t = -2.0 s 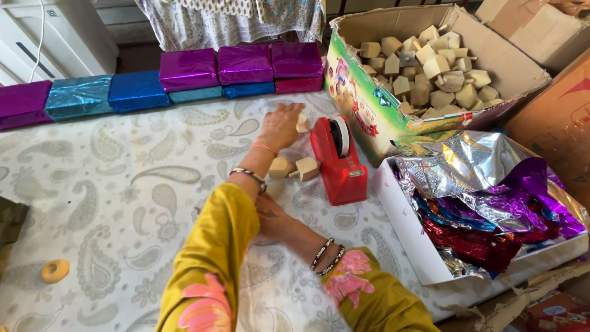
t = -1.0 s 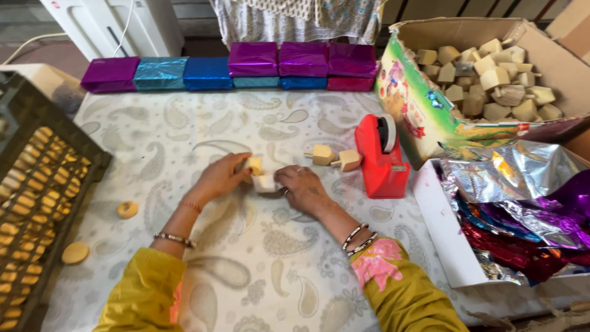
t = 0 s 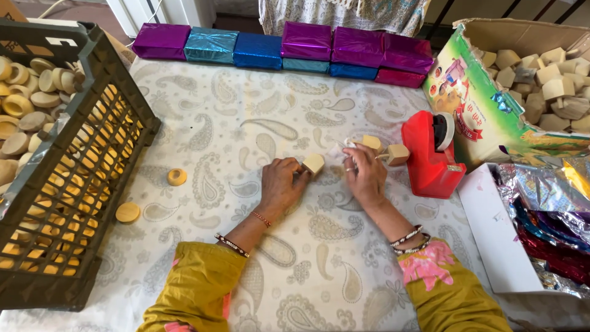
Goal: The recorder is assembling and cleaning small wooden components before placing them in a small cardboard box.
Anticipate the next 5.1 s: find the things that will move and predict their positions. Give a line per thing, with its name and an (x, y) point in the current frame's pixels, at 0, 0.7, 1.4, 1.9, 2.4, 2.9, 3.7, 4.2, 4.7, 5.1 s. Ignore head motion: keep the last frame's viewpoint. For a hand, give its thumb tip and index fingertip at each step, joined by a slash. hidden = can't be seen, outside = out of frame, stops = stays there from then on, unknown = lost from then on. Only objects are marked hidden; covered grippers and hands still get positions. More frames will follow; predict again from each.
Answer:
wooden spinning top: (313, 163) (318, 173) (323, 174) (325, 173) (312, 172) (307, 157) (325, 180) (327, 172) (325, 176) (322, 178)
small white wiping cloth: (339, 153) (334, 162) (339, 164) (337, 160) (326, 160) (328, 159) (330, 169) (346, 155) (324, 156) (323, 163)
left hand: (307, 175)/(300, 174) (315, 181)/(311, 179) (313, 182)/(311, 175) (312, 181)/(309, 175) (301, 178)/(304, 168) (296, 164)/(294, 166) (319, 188)/(315, 185) (316, 183)/(312, 180) (315, 181)/(312, 180) (313, 179)/(309, 176)
right hand: (346, 159)/(346, 151) (329, 171)/(330, 155) (345, 161)/(340, 154) (342, 165)/(341, 157) (327, 178)/(318, 162) (341, 168)/(338, 156) (335, 168)/(336, 160) (349, 159)/(351, 154) (332, 169)/(330, 163) (330, 170)/(329, 161)

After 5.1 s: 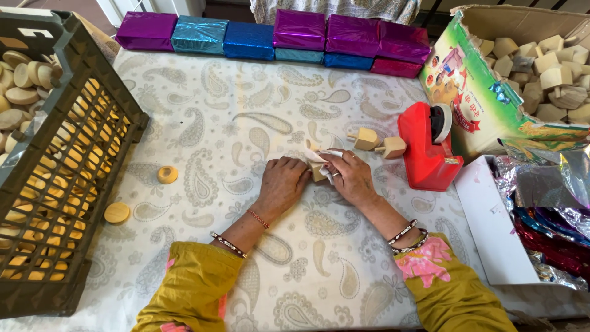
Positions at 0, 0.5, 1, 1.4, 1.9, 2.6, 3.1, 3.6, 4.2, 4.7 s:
wooden spinning top: (318, 172) (318, 172) (320, 167) (318, 172) (320, 170) (318, 167) (329, 175) (340, 184) (333, 172) (367, 137)
small white wiping cloth: (318, 157) (324, 150) (329, 149) (311, 154) (324, 149) (323, 146) (312, 163) (328, 163) (323, 174) (319, 183)
left hand: (309, 173)/(304, 170) (308, 175)/(305, 171) (312, 178)/(306, 170) (308, 175)/(307, 173) (310, 175)/(308, 170) (307, 172)/(302, 170) (312, 176)/(314, 175) (328, 188)/(327, 190) (314, 179)/(317, 175) (350, 140)/(347, 138)
right hand: (326, 164)/(324, 154) (336, 158)/(334, 148) (336, 156)/(338, 152) (320, 171)/(319, 159) (338, 158)/(335, 152) (329, 161)/(330, 154) (321, 172)/(325, 161) (347, 147)/(340, 160) (319, 178)/(323, 169) (319, 175)/(325, 173)

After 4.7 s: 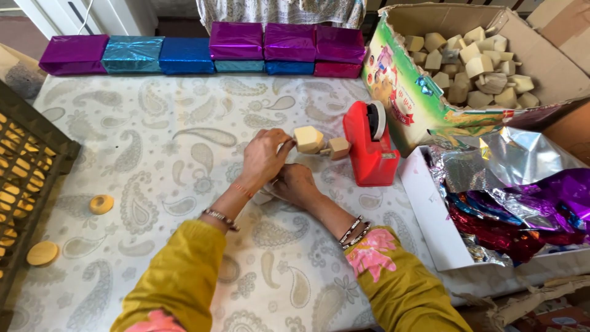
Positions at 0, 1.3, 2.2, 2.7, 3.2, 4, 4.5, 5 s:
left hand: (291, 144)/(289, 142) (109, 211)/(101, 199) outside unknown
right hand: (267, 182)/(274, 179) (266, 168)/(280, 175) (272, 166)/(284, 176) (270, 168)/(280, 176) stops

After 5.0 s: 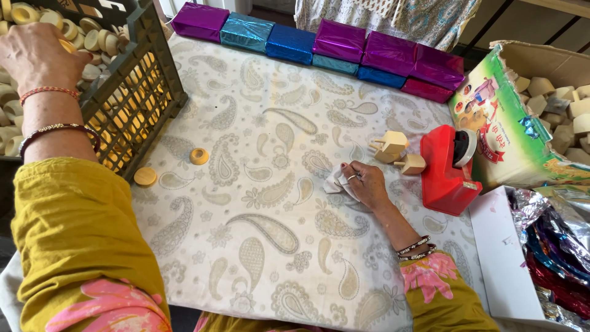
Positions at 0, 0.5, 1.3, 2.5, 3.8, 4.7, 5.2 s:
small hollowed wooden disc: hidden hidden (245, 156) (244, 157) (204, 157) (188, 156) (179, 155)
left hand: (93, 60)/(58, 41) (90, 20)/(66, 6) (246, 124)/(252, 131) (238, 139)/(241, 128) (211, 153)/(196, 142) (213, 138)/(192, 127) (270, 155)/(269, 133)

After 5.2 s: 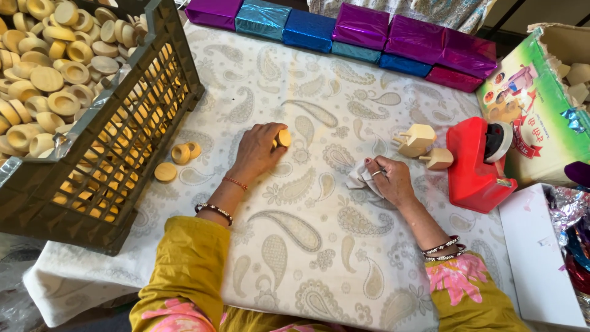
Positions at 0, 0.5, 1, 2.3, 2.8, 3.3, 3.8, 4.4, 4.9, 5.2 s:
small hollowed wooden disc: (181, 154) (181, 154) (181, 154) (181, 154) hidden hidden hidden (197, 173) (196, 158) (195, 148)
small hollowed wooden disc: (193, 149) (193, 149) (193, 149) (193, 149) (193, 149) (193, 149) (204, 152) (208, 153) (280, 141) (280, 141)
pale wooden disc: (268, 132) (262, 134) hidden hidden (186, 128) (200, 128) (200, 128) (200, 128) (200, 128) (219, 133)
small hollowed wooden disc: (285, 138) (289, 144) (289, 144) (216, 122) (275, 123) stops
wide hollowed wooden disc: (270, 151) (257, 156) (257, 163) stops
left hand: (285, 151)/(284, 128) (261, 125)/(263, 115) (225, 126)/(218, 115) (219, 121)/(217, 117) (191, 134)/(185, 122) (190, 154)/(194, 143) (201, 149)/(201, 143) (208, 170)/(210, 145) (248, 135)/(249, 119) (213, 136)/(220, 124)

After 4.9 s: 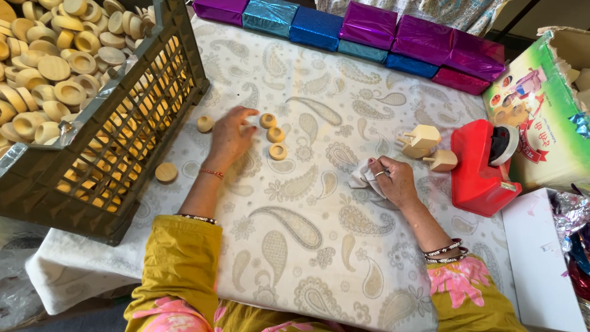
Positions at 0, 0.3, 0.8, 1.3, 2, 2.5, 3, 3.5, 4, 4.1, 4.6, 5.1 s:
small white wiping cloth: (362, 176) (362, 177) (363, 176) (363, 178) (362, 178) (363, 178) (365, 176) (377, 164) (367, 151) (369, 150) (371, 150) (375, 177)
small hollowed wooden disc: (200, 152) (200, 142) (198, 123) stops
pale wooden disc: (205, 124) (224, 128) (270, 129) (270, 129) (270, 129) (273, 136) (324, 156) (351, 167) (355, 169) (355, 166) stops
wide hollowed wooden disc: (277, 151) (277, 151) (277, 151) (266, 151) (223, 142) (208, 138) stops
left hand: (253, 131)/(254, 115) (217, 131)/(225, 120) (257, 133)/(262, 119) (265, 165)/(260, 146) (232, 138)/(221, 128) (276, 144)/(274, 130) (334, 165)/(329, 142) (352, 173)/(357, 154) (355, 172)/(362, 156) (359, 170)/(365, 156) (354, 164)/(359, 152) (355, 173)/(361, 154)
right hand: (370, 161)/(375, 173) (370, 162)/(374, 173) (371, 162)/(375, 174) (370, 163)/(375, 173) (370, 163)/(376, 175) (371, 163)/(375, 174) (370, 163)/(374, 173) (382, 156)/(382, 168) (364, 168)/(369, 159) (366, 168)/(372, 160) (370, 167)/(372, 161) (375, 168)/(366, 164)

